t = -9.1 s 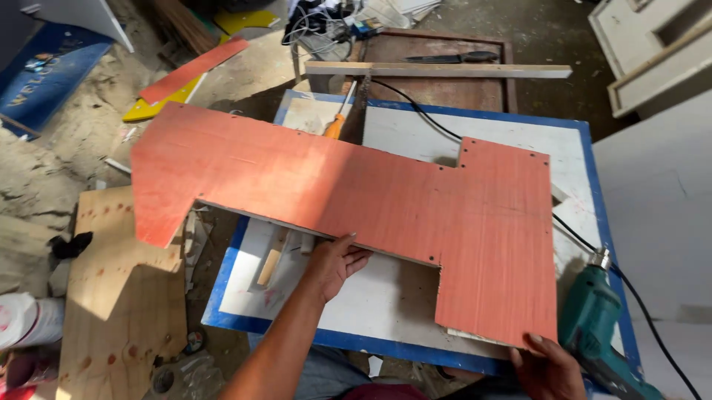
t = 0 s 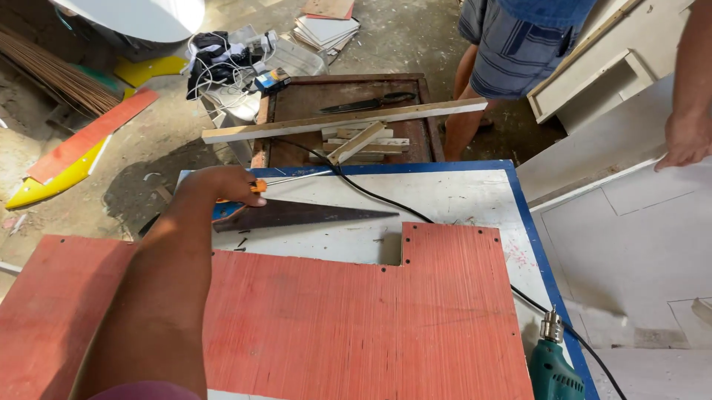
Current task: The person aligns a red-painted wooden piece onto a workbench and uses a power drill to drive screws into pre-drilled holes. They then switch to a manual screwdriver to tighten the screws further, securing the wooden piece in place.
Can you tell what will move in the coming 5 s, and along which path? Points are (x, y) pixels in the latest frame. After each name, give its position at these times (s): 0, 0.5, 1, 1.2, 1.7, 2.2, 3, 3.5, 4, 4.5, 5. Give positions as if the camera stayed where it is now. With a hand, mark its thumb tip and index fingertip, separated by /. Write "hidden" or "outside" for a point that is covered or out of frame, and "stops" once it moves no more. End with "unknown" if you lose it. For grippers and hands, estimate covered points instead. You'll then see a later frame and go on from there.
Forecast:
red-painted plywood panel: hidden hidden (275, 314) (275, 309) (276, 329) (251, 353) (245, 363) (241, 364) (246, 356) (250, 349) (235, 369)
orange-handled screwdriver: (263, 184) (305, 194) (300, 243) stops
small white wooden block: hidden hidden hidden hidden hidden (480, 250) (480, 250) (480, 250) (472, 231) (368, 326) outside
left hand: (270, 202)/(256, 183) (310, 209)/(302, 190) (279, 245)/(264, 215) (156, 318)/(135, 337) (189, 358)/(192, 382) outside outside outside outside outside outside

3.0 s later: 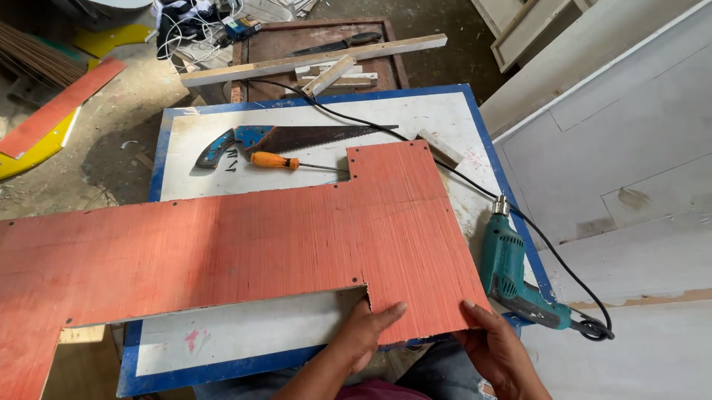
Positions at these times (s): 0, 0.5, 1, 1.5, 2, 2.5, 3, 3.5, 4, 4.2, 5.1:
small white wooden block: (441, 149) (441, 149) (436, 144) (349, 221) (226, 331) stops
left hand: (404, 300)/(387, 296) (394, 287)/(396, 281) (390, 289)/(386, 287) (391, 286)/(367, 288) (388, 295)/(389, 289) (375, 285)/(392, 285) (394, 355)/(396, 333) (399, 344)/(403, 327) (403, 345)/(402, 317) (388, 323)/(391, 309) (386, 321)/(390, 315)
right hand: (464, 298)/(460, 292) (475, 349)/(464, 357) (452, 157)/(452, 155) (255, 341)/(257, 335) (435, 322)/(431, 304) (477, 301)/(459, 287) (480, 299)/(467, 289) (483, 300)/(468, 288) (478, 300)/(466, 283) (476, 300)/(464, 282) (465, 301)/(459, 283)

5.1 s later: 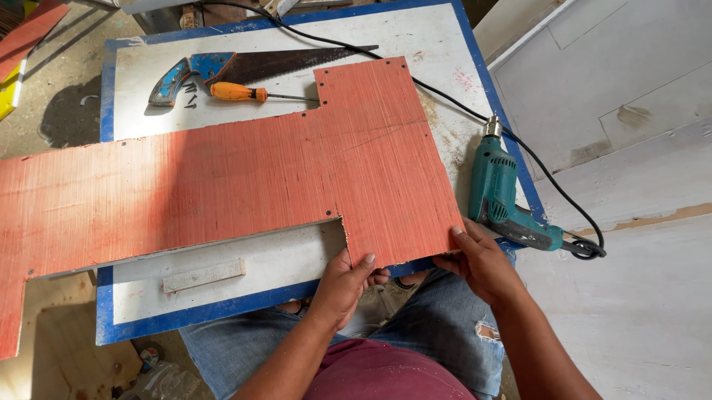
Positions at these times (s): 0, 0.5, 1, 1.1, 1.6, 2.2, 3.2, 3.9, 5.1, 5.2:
red-painted plywood panel: (220, 179) (210, 161) (205, 152) (204, 151) (205, 157) (203, 159) stops
left hand: (372, 255)/(376, 250) (360, 228)/(363, 218) (349, 226)/(354, 217) (349, 223)/(356, 215) (350, 225)/(351, 219) (343, 220)/(349, 223) (346, 219)/(352, 223) (344, 223)/(349, 224) stops
right hand: (453, 227)/(447, 212) (434, 196)/(431, 181) (423, 196)/(421, 187) (423, 194)/(420, 185) (421, 196)/(419, 187) (424, 195)/(420, 188) (424, 195)/(421, 186) (417, 193)/(413, 192) stops

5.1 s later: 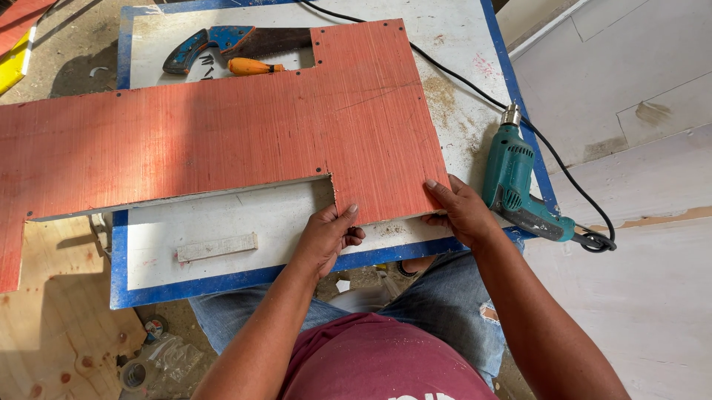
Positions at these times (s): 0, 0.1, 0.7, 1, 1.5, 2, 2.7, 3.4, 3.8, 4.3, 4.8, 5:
left hand: (355, 208)/(360, 208) (355, 208)/(361, 209) (356, 207)/(360, 211) (356, 207)/(360, 211) (357, 205)/(360, 213) (357, 206)/(360, 214) (356, 207)/(357, 207) (359, 206)/(353, 209) (358, 208)/(333, 204) (358, 211)/(343, 220) (370, 216)/(377, 199) (377, 219)/(390, 203)
right hand: (426, 180)/(425, 176) (427, 180)/(425, 176) (428, 179)/(424, 175) (428, 179)/(424, 175) (428, 179)/(425, 174) (429, 179)/(425, 175) (420, 196)/(427, 178) (417, 200)/(429, 182) (418, 200)/(432, 183) (423, 203)/(444, 190) (423, 205)/(441, 186) (423, 201)/(437, 192)

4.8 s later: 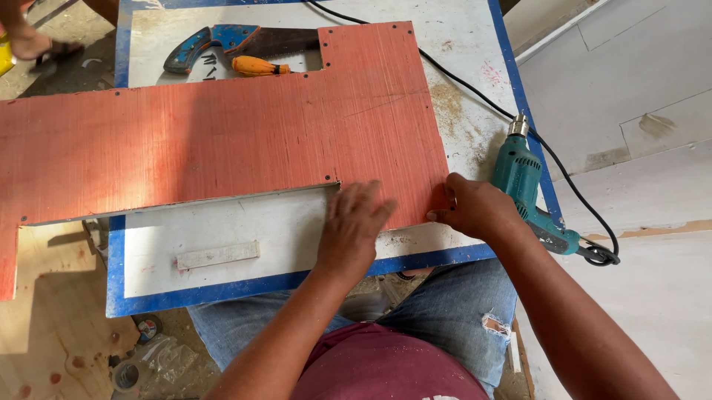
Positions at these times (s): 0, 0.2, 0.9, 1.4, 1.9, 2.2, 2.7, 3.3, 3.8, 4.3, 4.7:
teal corded power drill: (518, 182) (518, 182) (518, 182) (515, 186) (541, 169) (574, 177) (535, 195) (529, 196) (528, 186) (534, 190) (528, 193)
left hand: (376, 227)/(384, 210) (383, 230)/(397, 214) (403, 231)/(410, 204) (405, 230)/(411, 205) (401, 231)/(410, 204) stops
right hand: (432, 217)/(450, 197) (431, 213)/(445, 204) (465, 209)/(470, 200) (523, 236)/(536, 191) (564, 215)/(569, 155) (614, 215)/(611, 165) (573, 231)/(558, 166) (567, 226)/(549, 161) (575, 206)/(541, 142) (584, 219)/(554, 146) (575, 219)/(545, 150)

